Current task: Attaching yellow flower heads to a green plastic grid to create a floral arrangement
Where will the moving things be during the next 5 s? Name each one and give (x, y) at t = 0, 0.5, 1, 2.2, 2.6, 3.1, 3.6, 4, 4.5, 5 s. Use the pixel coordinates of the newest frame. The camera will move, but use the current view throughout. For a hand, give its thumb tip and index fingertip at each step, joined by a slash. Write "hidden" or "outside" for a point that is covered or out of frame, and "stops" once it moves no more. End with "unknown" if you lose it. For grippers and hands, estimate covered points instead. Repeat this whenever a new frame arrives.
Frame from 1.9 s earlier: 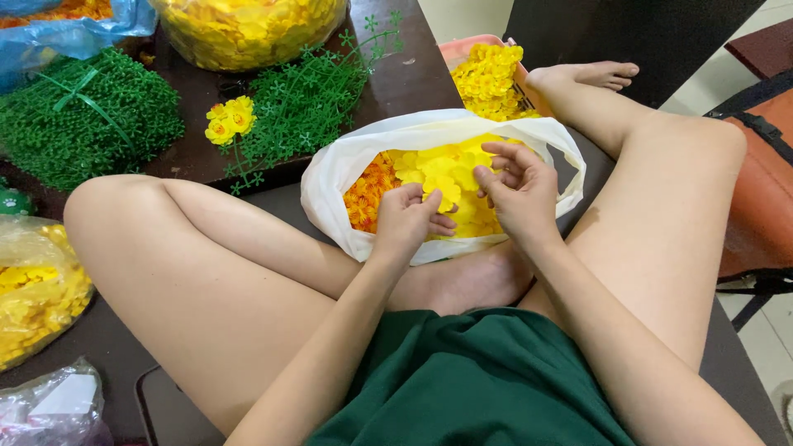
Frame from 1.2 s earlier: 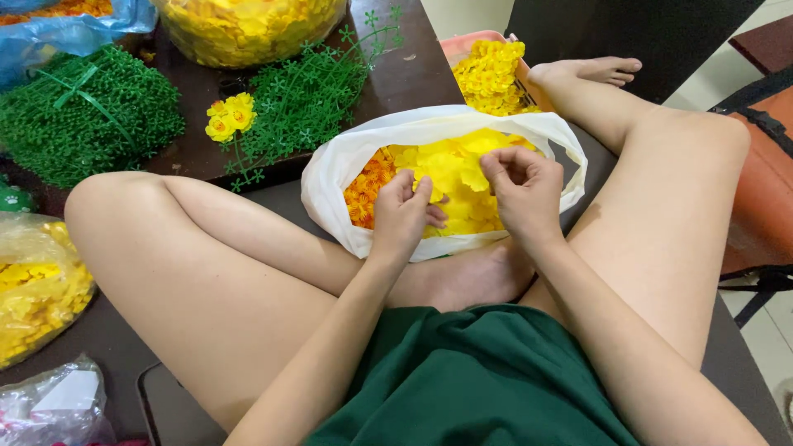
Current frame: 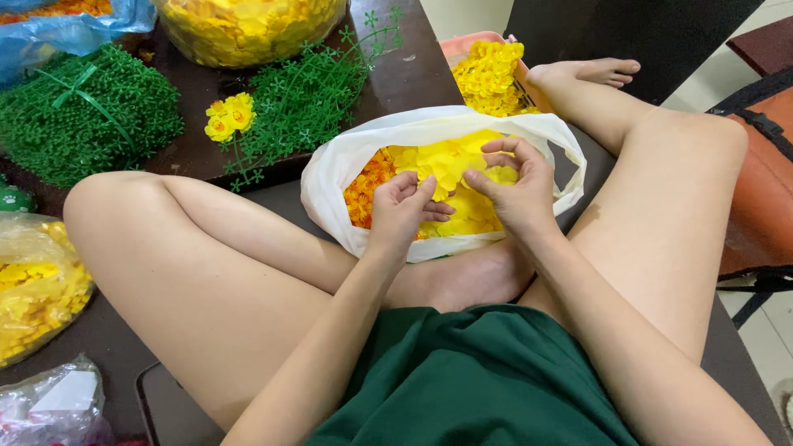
small stack of yellow fabric petals: (444, 175) (445, 186) (439, 179) (450, 190) (448, 185) (457, 193) (450, 195) (459, 191) (452, 189) (442, 194)
left hand: (434, 178)/(439, 181) (435, 183)/(428, 183) (433, 180)/(436, 185) (443, 190)/(446, 192) (441, 183)/(448, 191) (456, 186)/(454, 198) (443, 180)/(453, 193) (457, 185)/(455, 196) (452, 191)/(449, 194) (440, 186)/(445, 192)
right hand: (467, 169)/(491, 146) (471, 154)/(482, 140) (433, 185)/(447, 162) (479, 158)/(497, 144) (486, 153)/(489, 144) (461, 166)/(465, 167) (446, 188)/(459, 178) (462, 173)/(464, 183) (482, 153)/(486, 157) (440, 188)/(455, 174)

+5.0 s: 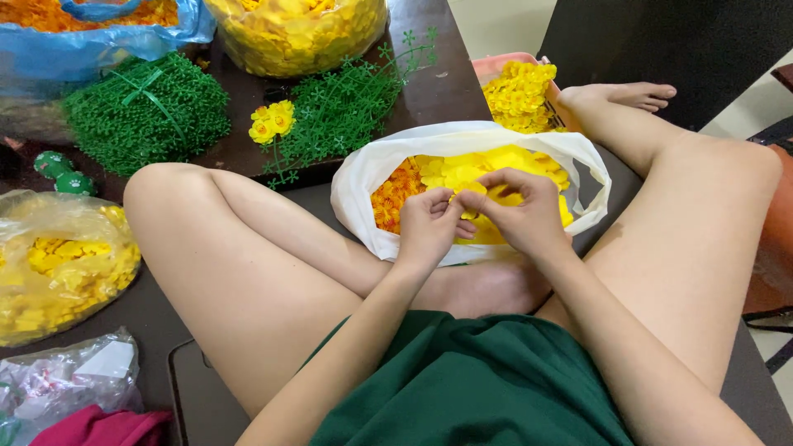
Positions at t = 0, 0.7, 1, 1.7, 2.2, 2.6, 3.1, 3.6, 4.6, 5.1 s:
small stack of yellow fabric petals: (465, 201) (480, 201) (467, 196) (473, 199) (477, 194) (466, 196) (476, 197) (427, 192) (466, 204) (466, 196)
left hand: (463, 194)/(468, 200) (483, 195)/(479, 203) (466, 198)/(467, 199) (471, 193)/(465, 194) (470, 191)/(458, 190) (463, 197)/(448, 191) (482, 189)/(475, 179) (445, 179)/(429, 163) (460, 183)/(462, 201) (463, 180)/(463, 184)
right hand: (463, 194)/(478, 182) (484, 178)/(477, 186) (509, 161)/(509, 168) (477, 187)/(488, 175) (483, 186)/(502, 178) (495, 182)/(511, 171) (483, 190)/(504, 183) (502, 179)/(516, 166) (468, 192)/(477, 208) (454, 204)/(471, 177)

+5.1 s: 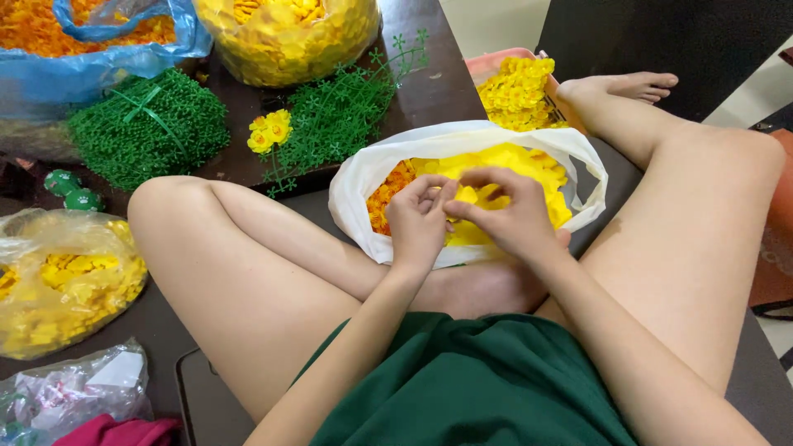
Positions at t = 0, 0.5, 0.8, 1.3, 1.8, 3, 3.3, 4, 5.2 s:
small stack of yellow fabric petals: (457, 198) (470, 191) (468, 190) (468, 195) (435, 198) (415, 198) (415, 199) (446, 202) (450, 197)
left hand: (453, 183)/(454, 186) (479, 196)/(464, 190) (473, 193)/(455, 188) (471, 188)/(454, 195) (438, 196)/(427, 185) (425, 187)/(423, 182) (421, 186)/(426, 180) (448, 193)/(456, 192) (464, 190)/(460, 186)
right hand: (445, 207)/(461, 179) (475, 186)/(471, 193) (474, 186)/(470, 197) (476, 183)/(468, 190) (487, 167)/(500, 158) (474, 188)/(507, 126) (468, 188)/(488, 139) (455, 195)/(462, 198) (513, 164)/(520, 151)

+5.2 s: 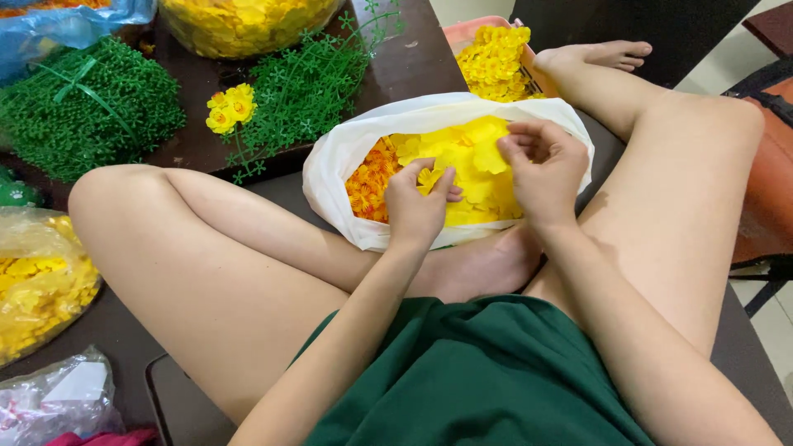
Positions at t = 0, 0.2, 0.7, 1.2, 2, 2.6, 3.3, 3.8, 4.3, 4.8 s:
small stack of yellow fabric petals: (436, 177) (431, 178) (390, 168) (408, 176) (444, 183) (440, 167) (449, 177) (434, 179) (453, 175) (456, 160)
left hand: (450, 169)/(445, 165) (448, 172)/(447, 175) (384, 165)/(387, 156) (407, 164)/(414, 168) (448, 177)/(448, 170) (441, 160)/(447, 185) (452, 171)/(439, 161) (432, 167)/(429, 163) (452, 172)/(442, 167) (452, 150)/(458, 149)
right hand: (501, 139)/(509, 124) (485, 143)/(493, 119) (494, 142)/(504, 129) (479, 146)/(488, 136) (485, 136)/(486, 157) (488, 148)/(504, 125) (458, 169)/(466, 166) (502, 133)/(504, 138) (493, 135)/(489, 148) (470, 157)/(470, 177)

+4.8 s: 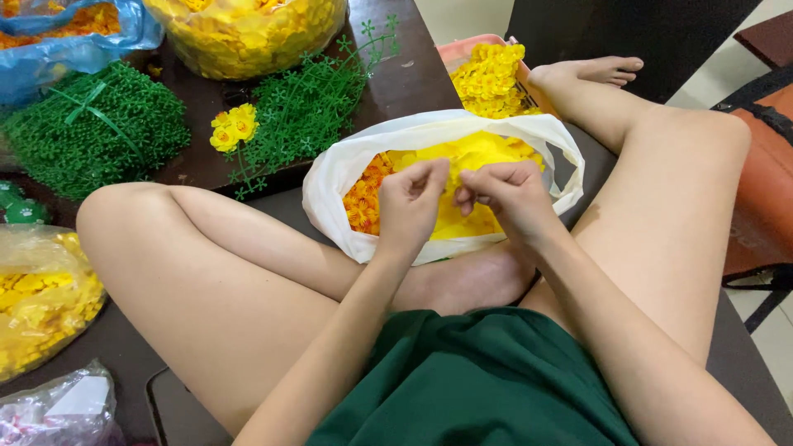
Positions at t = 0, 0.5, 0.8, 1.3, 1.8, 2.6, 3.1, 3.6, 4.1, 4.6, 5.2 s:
small stack of yellow fabric petals: (449, 176) (452, 182) (454, 185) (458, 186) (450, 182) (477, 172) (443, 169) hidden hidden hidden hidden
left hand: (444, 166)/(450, 165) (445, 158)/(446, 147) (452, 164)/(456, 171) (453, 168)/(450, 198) (446, 173)/(440, 176) (474, 167)/(466, 167) (449, 164)/(438, 164) (508, 217)/(490, 137) (492, 190)/(478, 131) (422, 171)/(421, 153) (241, 145)/(217, 154)
right hand: (461, 173)/(462, 192) (468, 166)/(473, 185) (458, 184)/(463, 188) (450, 189)/(460, 159) (489, 153)/(501, 147) (478, 159)/(491, 155) (516, 142)/(524, 141) (544, 133)/(548, 125) (522, 162)/(506, 150) (511, 162)/(494, 164) (494, 181)/(477, 185)

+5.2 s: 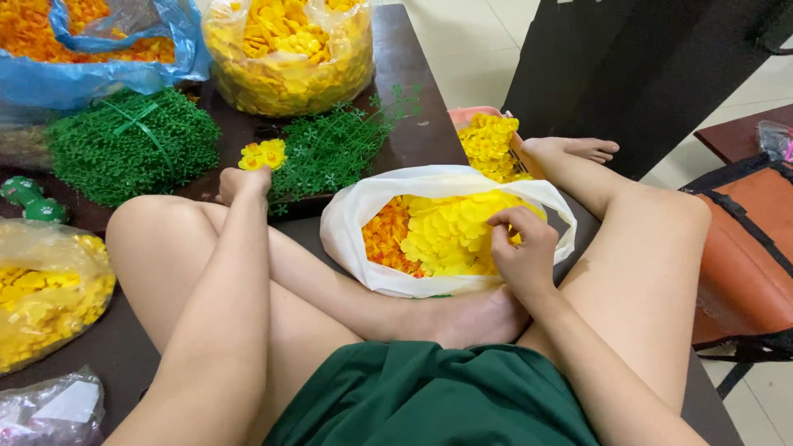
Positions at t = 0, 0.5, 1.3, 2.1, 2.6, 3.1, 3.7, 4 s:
green plastic grid with yellow flowers: (278, 164) (206, 127) (466, 332) (461, 328) stops
left hand: (267, 169)/(242, 175) (184, 146)/(192, 145) (462, 303)/(454, 309) (384, 248)/(386, 240) (387, 225)/(387, 214) (401, 266)/(402, 241) (390, 231)/(394, 225) (392, 223)/(387, 218)
right hand: (502, 222)/(488, 223) (503, 219)/(491, 220) (504, 210)/(491, 208) (399, 232)/(395, 228) (404, 227)/(405, 214) (429, 219)/(421, 221) (427, 224)/(430, 206) (430, 245)/(428, 228)

